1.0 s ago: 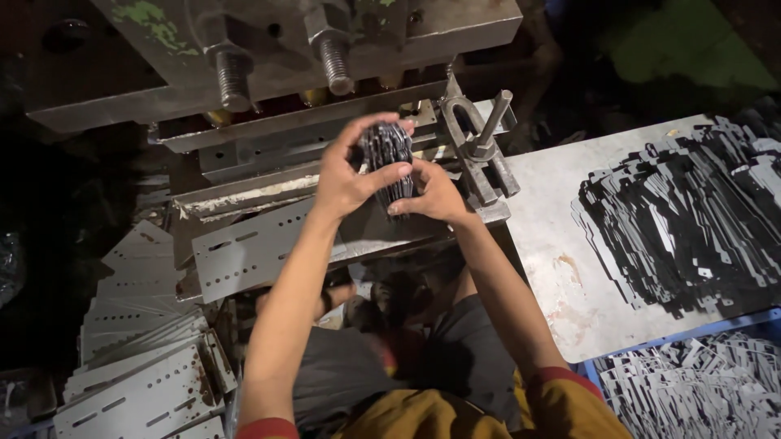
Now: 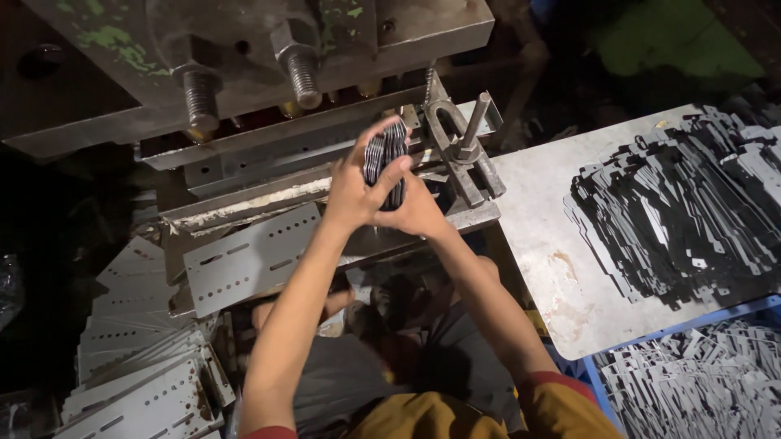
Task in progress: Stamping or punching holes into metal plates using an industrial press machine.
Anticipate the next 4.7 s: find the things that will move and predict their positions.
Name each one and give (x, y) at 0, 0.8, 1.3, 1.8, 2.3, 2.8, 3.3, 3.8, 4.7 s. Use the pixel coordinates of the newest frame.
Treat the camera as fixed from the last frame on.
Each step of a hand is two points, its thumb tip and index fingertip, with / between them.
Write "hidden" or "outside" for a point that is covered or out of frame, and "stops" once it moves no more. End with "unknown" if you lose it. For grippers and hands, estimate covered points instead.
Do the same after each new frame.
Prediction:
stack of stamped gray metal strips: (386, 165) (387, 173) (390, 170) (388, 172) (409, 177) (410, 172) (387, 161) (407, 170) (445, 349)
left hand: (406, 164)/(390, 121) (397, 178)/(387, 140) (371, 161)/(357, 128) (392, 175)/(369, 143) (357, 212)/(344, 166) (368, 219)/(338, 170) (424, 206)/(371, 112) (442, 197)/(398, 130) (450, 336)/(450, 323)
right hand: (369, 219)/(375, 174) (386, 223)/(388, 180) (387, 216)/(384, 164) (390, 217)/(390, 170) (398, 203)/(395, 157) (391, 216)/(388, 169) (371, 221)/(380, 172) (375, 223)/(387, 177) (420, 390)/(430, 364)

